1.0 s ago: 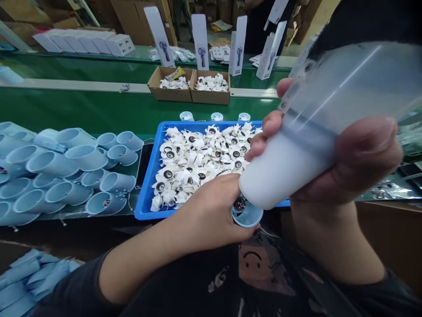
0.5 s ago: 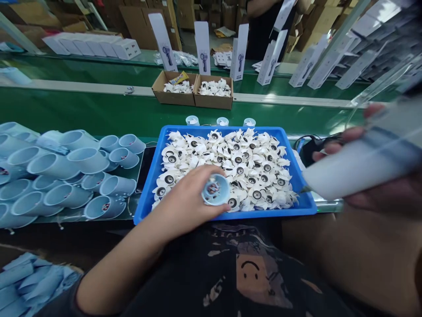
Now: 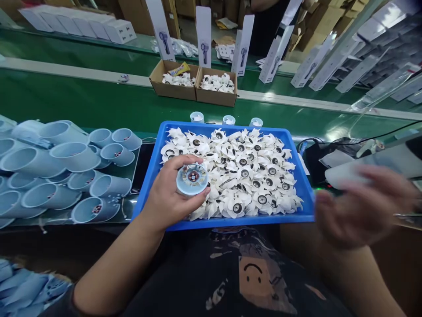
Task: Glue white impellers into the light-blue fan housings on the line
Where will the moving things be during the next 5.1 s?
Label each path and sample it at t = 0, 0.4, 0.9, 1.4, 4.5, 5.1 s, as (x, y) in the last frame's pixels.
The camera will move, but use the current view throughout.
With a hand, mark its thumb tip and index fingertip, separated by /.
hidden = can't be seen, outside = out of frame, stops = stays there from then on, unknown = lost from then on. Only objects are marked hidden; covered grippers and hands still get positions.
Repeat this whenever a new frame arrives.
large white glue dispenser: (379, 167) (351, 170) (351, 170) (351, 170) hidden hidden
light-blue fan housing: (192, 180) (192, 182) (196, 182) (189, 182) (210, 117) (210, 117)
light-blue fan housing: (75, 156) (75, 156) (75, 156) (75, 156) (238, 209) (257, 221)
left hand: (206, 188)/(199, 164) (202, 189)/(195, 164) (205, 191)/(202, 168) (206, 199)/(197, 161) (240, 229)/(262, 196) (280, 243)/(275, 214)
right hand: (300, 190)/(300, 181) (242, 205)/(238, 198) (253, 206)/(248, 201) (256, 203)/(250, 192) unknown

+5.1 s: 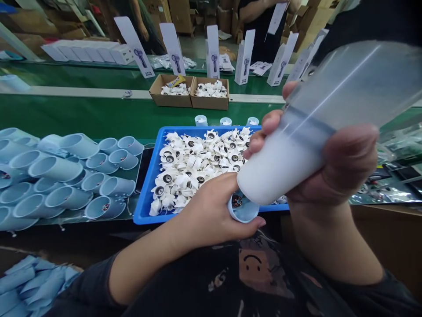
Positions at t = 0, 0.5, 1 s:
large white glue dispenser: (316, 123) (328, 119) (318, 134)
light-blue fan housing: (243, 206) (224, 189) (169, 169)
left hand: (259, 220)/(254, 195) (236, 204)/(234, 173) (194, 174)/(181, 155)
right hand: (324, 127)/(289, 90) (385, 102)/(330, 86) (243, 178)/(237, 172)

